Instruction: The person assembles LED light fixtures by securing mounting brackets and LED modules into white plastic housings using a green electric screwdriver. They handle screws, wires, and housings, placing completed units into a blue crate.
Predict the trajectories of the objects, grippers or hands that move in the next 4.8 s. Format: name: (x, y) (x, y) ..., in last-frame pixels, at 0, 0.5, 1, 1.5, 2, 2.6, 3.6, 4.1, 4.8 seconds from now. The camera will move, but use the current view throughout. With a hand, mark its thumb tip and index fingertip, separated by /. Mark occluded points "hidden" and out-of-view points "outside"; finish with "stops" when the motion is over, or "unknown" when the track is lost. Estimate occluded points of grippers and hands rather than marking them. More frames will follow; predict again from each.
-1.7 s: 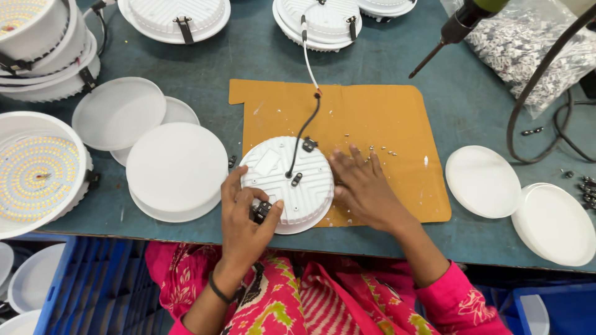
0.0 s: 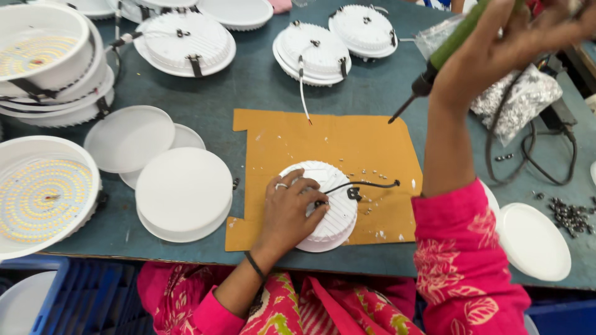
green electric screwdriver: hidden (477, 72) (432, 122) (432, 123) (431, 122) (428, 121) (419, 107) (437, 76) (437, 76)
small black cable clamp: (319, 202) (318, 202) (318, 203) (319, 203) (318, 204) (317, 202) (309, 196) (290, 188) (262, 177)
left hand: (325, 207)/(323, 203) (326, 208)/(324, 203) (325, 208)/(324, 203) (325, 209)/(324, 203) (324, 209)/(323, 203) (322, 207)/(318, 199) (309, 201)/(308, 192) (302, 192)/(306, 180) (353, 183)/(356, 167)

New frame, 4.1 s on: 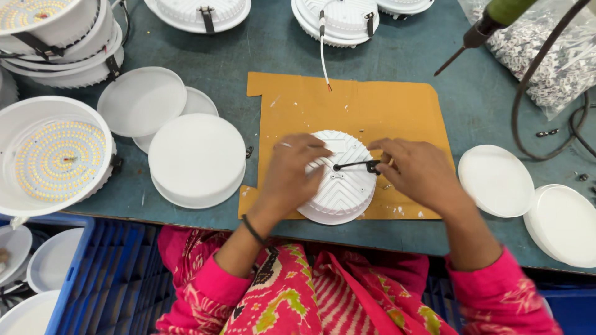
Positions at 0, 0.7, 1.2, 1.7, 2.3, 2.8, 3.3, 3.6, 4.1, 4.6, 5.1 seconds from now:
small black cable clamp: (307, 159) (278, 146) (278, 146) (278, 146) (278, 146) (278, 146) (278, 146) (278, 146) (278, 146) (278, 146) (277, 135)
left hand: (319, 164)/(325, 151) (376, 155)/(381, 139) (393, 131)/(380, 122) (405, 144)/(392, 132) (394, 158)/(388, 147) (387, 275)/(381, 257) (376, 308)/(382, 292) (355, 310)/(363, 299) (347, 220)/(347, 199) (354, 223)/(350, 207) (355, 225)/(349, 207)
right hand: (376, 167)/(373, 148) (358, 155)/(359, 144) (343, 155)/(350, 151) (341, 157)/(347, 144) (348, 154)/(343, 151) (348, 180)/(342, 169) (347, 185)/(340, 178) (353, 191)/(337, 183) (347, 197)/(340, 181) (301, 145)/(295, 139) (287, 138)/(281, 134)

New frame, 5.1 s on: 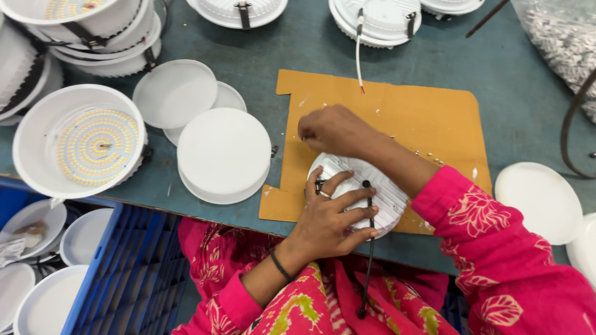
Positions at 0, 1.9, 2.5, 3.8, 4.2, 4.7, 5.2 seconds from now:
green electric screwdriver: (489, 17) hidden hidden outside outside hidden (572, 189)
small black cable clamp: (304, 136) (370, 191) (370, 190) (367, 192) stops
left hand: (377, 234)/(372, 215) (359, 193)/(358, 192) (361, 192)/(359, 190) (359, 194)/(356, 192) (357, 193)/(353, 191) (376, 212)/(356, 188) (376, 212)/(357, 189)

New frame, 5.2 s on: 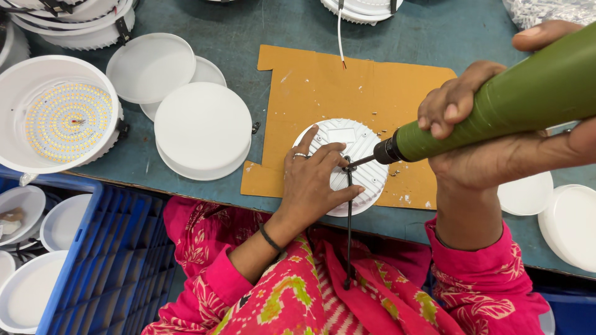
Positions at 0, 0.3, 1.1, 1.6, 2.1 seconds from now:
green electric screwdriver: (512, 98) (512, 98) (504, 95) (503, 104) (514, 76)
left hand: (360, 190)/(342, 168) (360, 189)/(341, 167) (360, 189)/(343, 167) (360, 197)/(343, 170) (348, 211)/(345, 161)
right hand: outside/(505, 71) outside/(505, 72) (595, 140)/(485, 70) outside/(462, 93) outside/(490, 81)

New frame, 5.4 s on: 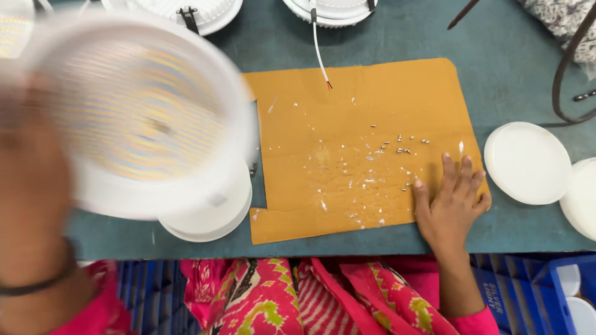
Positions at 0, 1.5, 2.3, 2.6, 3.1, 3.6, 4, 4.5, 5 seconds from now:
white round housing with LED board: (140, 114) (338, 207) (336, 215) (335, 215) (334, 214) (333, 212) (333, 212) (333, 207) (344, 193)
opaque white diffuser disc: (207, 200) (207, 200) (207, 200) (207, 200) (207, 200) (207, 200) (207, 200) (207, 200) (179, 228)
left hand: (104, 116)/(86, 110) (363, 287)/(328, 217) (357, 276)/(334, 220) (355, 280)/(330, 222) (350, 291)/(326, 220) (354, 301)/(323, 212) (349, 297)/(319, 211) (349, 279)/(323, 202) (259, 211)/(232, 180)
right hand: (418, 184)/(448, 156) (354, 241)/(348, 203) (353, 249)/(349, 214) (353, 247)/(349, 216) (351, 248)/(347, 220) (346, 254)/(345, 222) (344, 259)/(344, 225) (338, 269)/(337, 231) (436, 220)/(438, 207)

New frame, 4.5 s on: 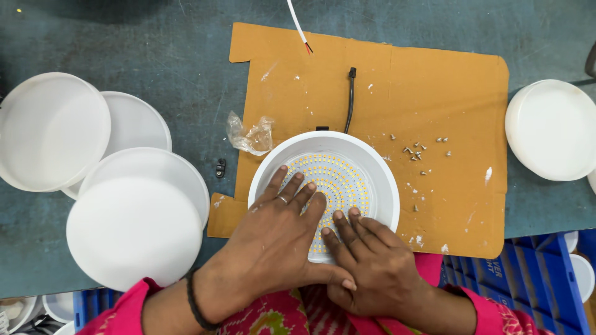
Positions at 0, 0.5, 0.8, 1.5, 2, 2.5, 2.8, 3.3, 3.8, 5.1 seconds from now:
white round housing with LED board: (323, 203) (335, 187) (335, 187) (323, 195) (325, 211) (320, 212) (319, 212) (319, 209) (319, 206) (322, 197)
opaque white diffuser disc: (134, 234) (124, 257) (156, 149) (143, 109) stops
white diffuser disc: (149, 195) (149, 195) (165, 146) (151, 107) stops
translucent white diffuser disc: (52, 132) (52, 132) (70, 87) (73, 32) stops
left hand: (346, 287)/(311, 196) (236, 215)/(198, 181) (239, 167)/(227, 125) (374, 281)/(360, 199) (374, 313)/(352, 212) (359, 315)/(346, 217) (352, 313)/(345, 222) (347, 310)/(343, 226) (334, 306)/(341, 228) (347, 241)/(351, 210)
right hand: (334, 271)/(330, 228) (443, 206)/(445, 191) (452, 197)/(451, 183) (393, 227)/(414, 179) (381, 204)/(384, 162) (379, 206)/(379, 166) (377, 204)/(377, 166) (377, 197)/(373, 160) (376, 194)/(368, 158) (380, 189)/(378, 146)

